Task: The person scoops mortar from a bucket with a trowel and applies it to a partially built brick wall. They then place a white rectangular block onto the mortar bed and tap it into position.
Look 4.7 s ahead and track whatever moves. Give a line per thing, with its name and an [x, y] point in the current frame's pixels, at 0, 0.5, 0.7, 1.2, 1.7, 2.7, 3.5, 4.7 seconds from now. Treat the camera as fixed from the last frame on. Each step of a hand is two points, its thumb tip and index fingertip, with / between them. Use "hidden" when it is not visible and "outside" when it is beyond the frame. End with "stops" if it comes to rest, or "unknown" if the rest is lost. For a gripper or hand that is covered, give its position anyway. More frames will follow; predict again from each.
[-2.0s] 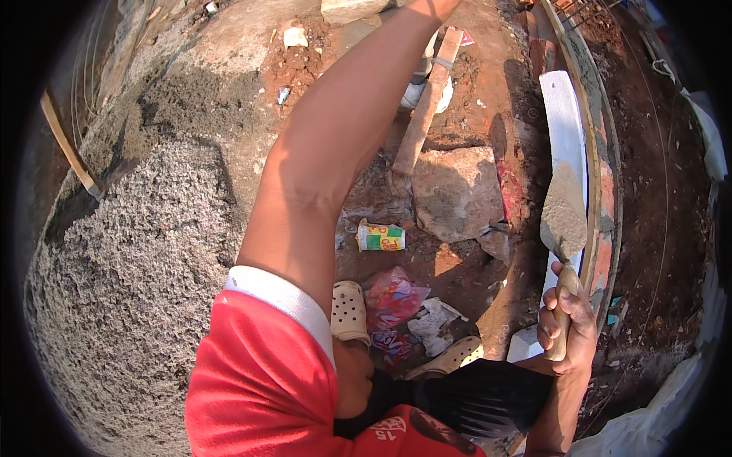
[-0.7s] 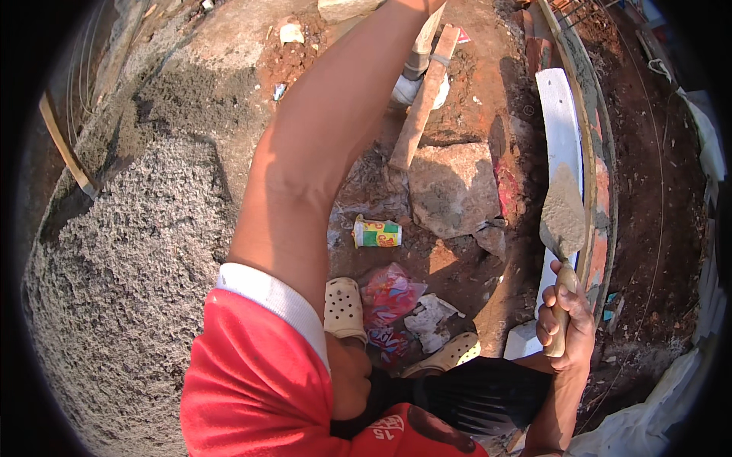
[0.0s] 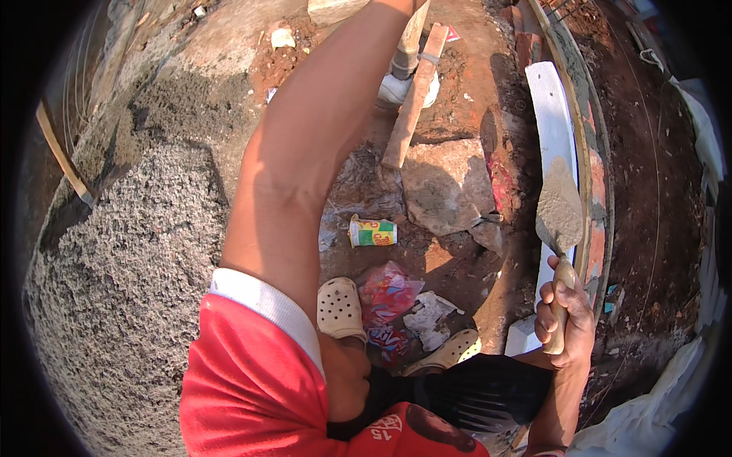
metal trowel with wooden handle: [562, 244] [567, 251] [571, 254] [573, 258] [570, 267] [619, 65] [602, 42] [564, 118]
left hand: outside outside [403, 50]/[400, 29] [399, 61]/[396, 41] unknown
right hand: [563, 285]/[554, 258] [568, 290]/[560, 264] [569, 295]/[560, 267] [568, 303]/[561, 271] [557, 329]/[550, 286] [604, 63]/[602, 63] [577, 36]/[573, 36] [558, 161]/[567, 142]

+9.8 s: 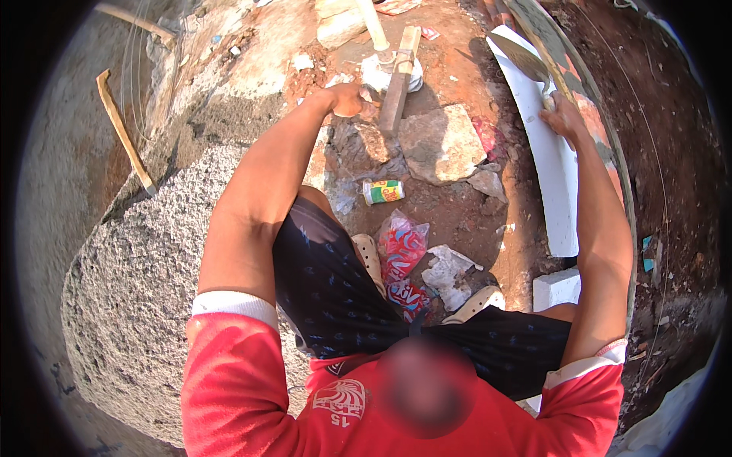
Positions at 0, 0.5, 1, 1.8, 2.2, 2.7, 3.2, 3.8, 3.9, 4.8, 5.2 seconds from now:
left hand: [377, 112]/[368, 107] [377, 112]/[368, 109] [376, 112]/[371, 107] [374, 111]/[369, 105] [377, 112]/[367, 103] [378, 113]/[369, 105] [374, 65]/[366, 39] [386, 15]/outside [387, 15]/outside [362, 93]/[364, 93] [372, 68]/[359, 35]

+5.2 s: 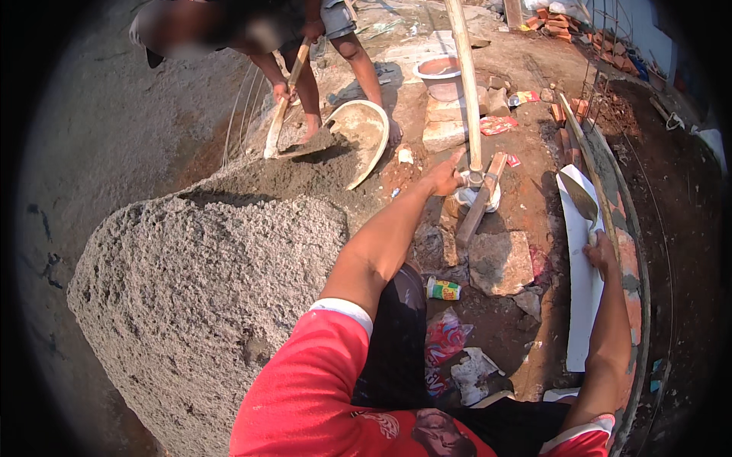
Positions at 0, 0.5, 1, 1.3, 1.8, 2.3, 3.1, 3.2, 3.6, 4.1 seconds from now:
left hand: [465, 184]/[461, 152] [459, 206]/[456, 192] [450, 205]/[445, 196] [447, 204]/[442, 197] [440, 208]/[438, 197] [450, 212]/[442, 199] stops

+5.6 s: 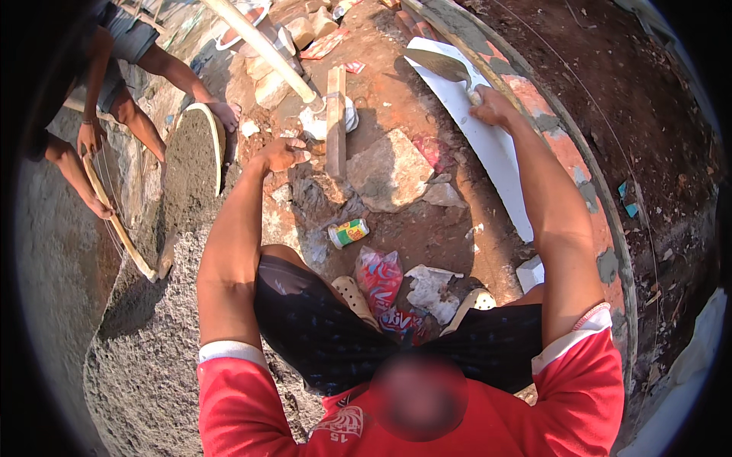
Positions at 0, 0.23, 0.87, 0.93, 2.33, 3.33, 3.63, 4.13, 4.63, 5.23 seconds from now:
metal trowel with wooden handle: [456, 72] [457, 71] [458, 71] [459, 71] [452, 69] [459, 77] [452, 64] [377, 83] [383, 88] [444, 89]
left hand: [308, 159]/[304, 148] [308, 158]/[304, 147] [312, 158]/[303, 148] [313, 156]/[304, 147] [304, 131]/[308, 136] [325, 150]/[324, 150] [331, 155]/[331, 149] [330, 154]/[331, 144] [328, 153]/[329, 146] [348, 99]/[347, 98]
right hand: [474, 110]/[474, 94] [474, 109]/[474, 92] [475, 111]/[475, 93] [476, 110]/[476, 92] [464, 110]/[466, 99] [475, 118]/[478, 108] [463, 98]/[468, 83] [415, 108]/[414, 100] [420, 100]/[418, 102] [474, 124]/[472, 109]

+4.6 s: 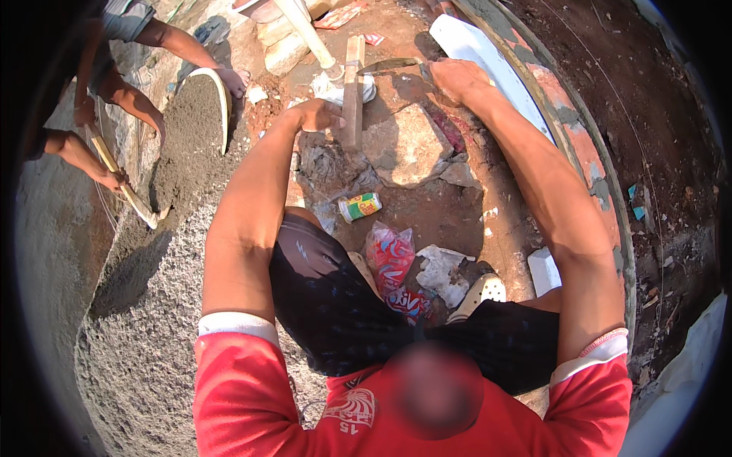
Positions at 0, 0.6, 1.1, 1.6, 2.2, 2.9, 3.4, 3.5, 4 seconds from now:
metal trowel with wooden handle: [408, 63] [476, 71] [565, 205] [553, 428] [603, 441] [590, 381] [511, 91] [497, 74] [645, 191]
left hand: [342, 126]/[343, 118] [370, 71]/[367, 70] [371, 73]/[371, 70] [378, 63]/[377, 64] [384, 69]/[383, 69] [392, 81]/[388, 86] [384, 91]/[376, 92] [383, 91]/[377, 91] [387, 85]/[383, 86]
right hand: [447, 79]/[444, 81] [504, 110]/[502, 95] [568, 263]/[574, 239] [536, 442]/[531, 441] [594, 437]/[587, 442] [573, 393]/[575, 388] [532, 133]/[538, 125] [510, 108]/[518, 106] [618, 173]/[620, 175]

